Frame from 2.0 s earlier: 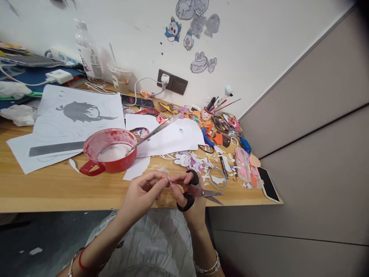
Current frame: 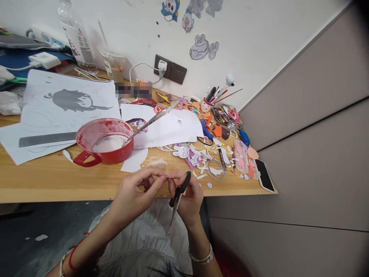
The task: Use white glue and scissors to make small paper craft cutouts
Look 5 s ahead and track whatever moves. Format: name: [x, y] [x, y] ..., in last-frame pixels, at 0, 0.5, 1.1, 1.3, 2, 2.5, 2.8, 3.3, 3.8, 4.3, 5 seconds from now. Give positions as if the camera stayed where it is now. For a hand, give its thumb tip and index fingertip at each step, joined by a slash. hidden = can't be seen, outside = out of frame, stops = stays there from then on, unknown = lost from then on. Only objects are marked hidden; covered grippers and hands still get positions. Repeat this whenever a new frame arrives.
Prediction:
black-handled scissors: [178, 197] [186, 194] [188, 187] [186, 188] [190, 181] [202, 173] [203, 169] stops
small oblong white paper cutout: [167, 178] [165, 177] [167, 179] [168, 178] [169, 182] [163, 177] [168, 178] [172, 184] [175, 188] [177, 189] [178, 185]
left hand: [165, 177]/[164, 178] [164, 178]/[163, 178] [165, 181]/[166, 182] [166, 180]/[166, 183] [167, 180]/[166, 186] [161, 174]/[159, 180] [166, 176]/[164, 181] [171, 182]/[170, 190] [174, 185]/[171, 193] [175, 186]/[175, 193] [173, 187]/[174, 190]
right hand: [170, 183]/[175, 185] [168, 182]/[179, 182] [171, 180]/[181, 181] [171, 182]/[179, 180] [180, 179]/[186, 173] [210, 168]/[208, 174] [193, 172]/[196, 172] [178, 192]/[183, 195] [180, 193]/[194, 196] [182, 197]/[192, 203] [181, 190]/[198, 191]

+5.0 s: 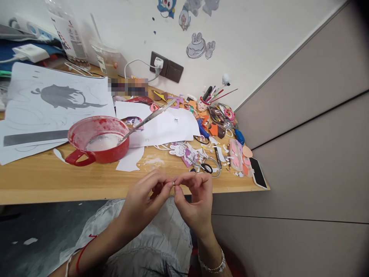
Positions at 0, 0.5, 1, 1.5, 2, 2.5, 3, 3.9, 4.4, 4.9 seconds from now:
small oblong white paper cutout: [174, 183] [174, 190] [173, 189] [172, 190] [172, 189] [170, 188] [171, 193] [155, 185] [153, 178] [154, 180]
left hand: [169, 185]/[170, 188] [170, 188]/[175, 190] [168, 188]/[169, 193] [168, 189]/[170, 194] [168, 188]/[169, 193] [168, 188]/[168, 192] [169, 192]/[169, 198] [151, 183]/[150, 191] [149, 179]/[149, 183] [151, 180]/[151, 184]
right hand: [177, 188]/[194, 188] [176, 191]/[192, 188] [176, 191]/[192, 186] [176, 193]/[187, 193] [175, 192]/[189, 192] [172, 196]/[185, 198] [176, 195]/[184, 200] [186, 175]/[188, 178] [193, 172]/[190, 174] [194, 167]/[188, 166]

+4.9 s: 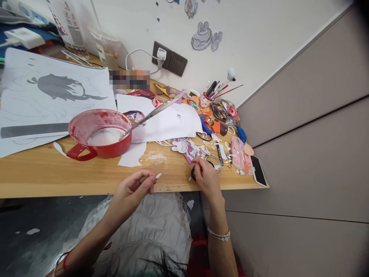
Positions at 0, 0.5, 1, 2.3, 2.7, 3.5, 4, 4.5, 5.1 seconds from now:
small oblong white paper cutout: [158, 176] [163, 178] [161, 184] hidden hidden hidden hidden hidden hidden
left hand: [155, 177]/[155, 180] [159, 178]/[159, 182] [162, 186]/[165, 185] [152, 180]/[151, 189] [149, 179]/[141, 193] [153, 180]/[149, 185] [155, 180]/[151, 185] [159, 181]/[153, 184] [176, 178]/[175, 169]
right hand: [197, 165]/[191, 162] [174, 176]/[170, 171] [164, 182]/[165, 183] [159, 153]/[158, 154] [192, 146]/[188, 145] [220, 130]/[222, 130] [227, 133]/[223, 130] [229, 134]/[223, 130] [186, 166]/[190, 166]

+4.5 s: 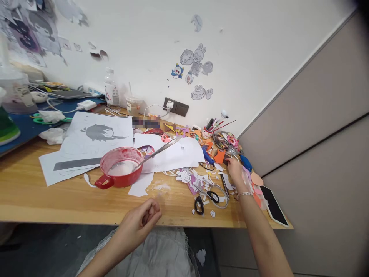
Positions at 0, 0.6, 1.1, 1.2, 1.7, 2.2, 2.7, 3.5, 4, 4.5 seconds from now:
small oblong white paper cutout: hidden hidden [173, 210] [171, 211] [169, 217] [167, 218] [167, 224] [165, 220] [176, 188] [178, 147]
left hand: [162, 211]/[157, 216] [177, 206]/[176, 198] [166, 210]/[170, 207] [165, 211]/[168, 209] [163, 216]/[165, 214] [161, 214]/[163, 218] [163, 220]/[165, 224] [160, 218]/[164, 221] [171, 183]/[176, 182] [174, 141]/[178, 140]
right hand: [230, 163]/[224, 159] [185, 195]/[189, 194] [173, 216]/[181, 210] [173, 219]/[180, 211] [170, 223]/[180, 218] [170, 222]/[178, 223] [169, 225]/[180, 215] [169, 217]/[179, 209] [180, 180]/[189, 184] [183, 139]/[196, 148]

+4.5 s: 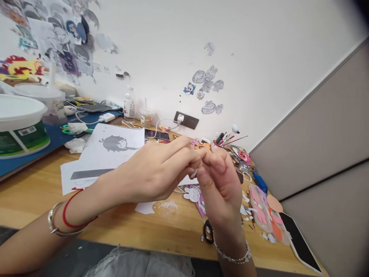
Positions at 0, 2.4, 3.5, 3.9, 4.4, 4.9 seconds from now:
small oblong white paper cutout: [194, 173] [152, 223] hidden hidden hidden [134, 234]
tiny white paper piece: hidden [201, 206] [173, 234] [166, 237] [151, 238] [152, 237]
left hand: [190, 165]/[193, 164] [146, 227]/[145, 229] [139, 216]/[135, 215] [138, 217]/[136, 215] [136, 217]/[128, 219] [125, 212]/[130, 210]
right hand: [200, 166]/[215, 176] [208, 206]/[210, 205] [176, 242]/[174, 239] [169, 245]/[167, 243] [154, 246]/[152, 244] [154, 245]/[153, 242]

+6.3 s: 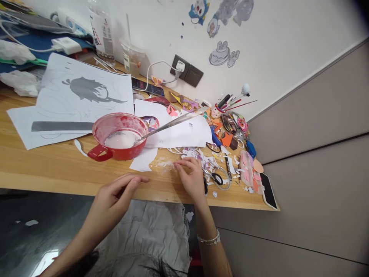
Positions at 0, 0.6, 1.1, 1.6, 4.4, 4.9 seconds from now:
left hand: [140, 179]/[145, 180] [120, 168]/[126, 170] stops
right hand: [176, 164]/[174, 164] [174, 162]/[172, 161] [172, 164]/[170, 164] [168, 163]/[166, 163] [172, 160]/[172, 163] [176, 158]/[176, 160]

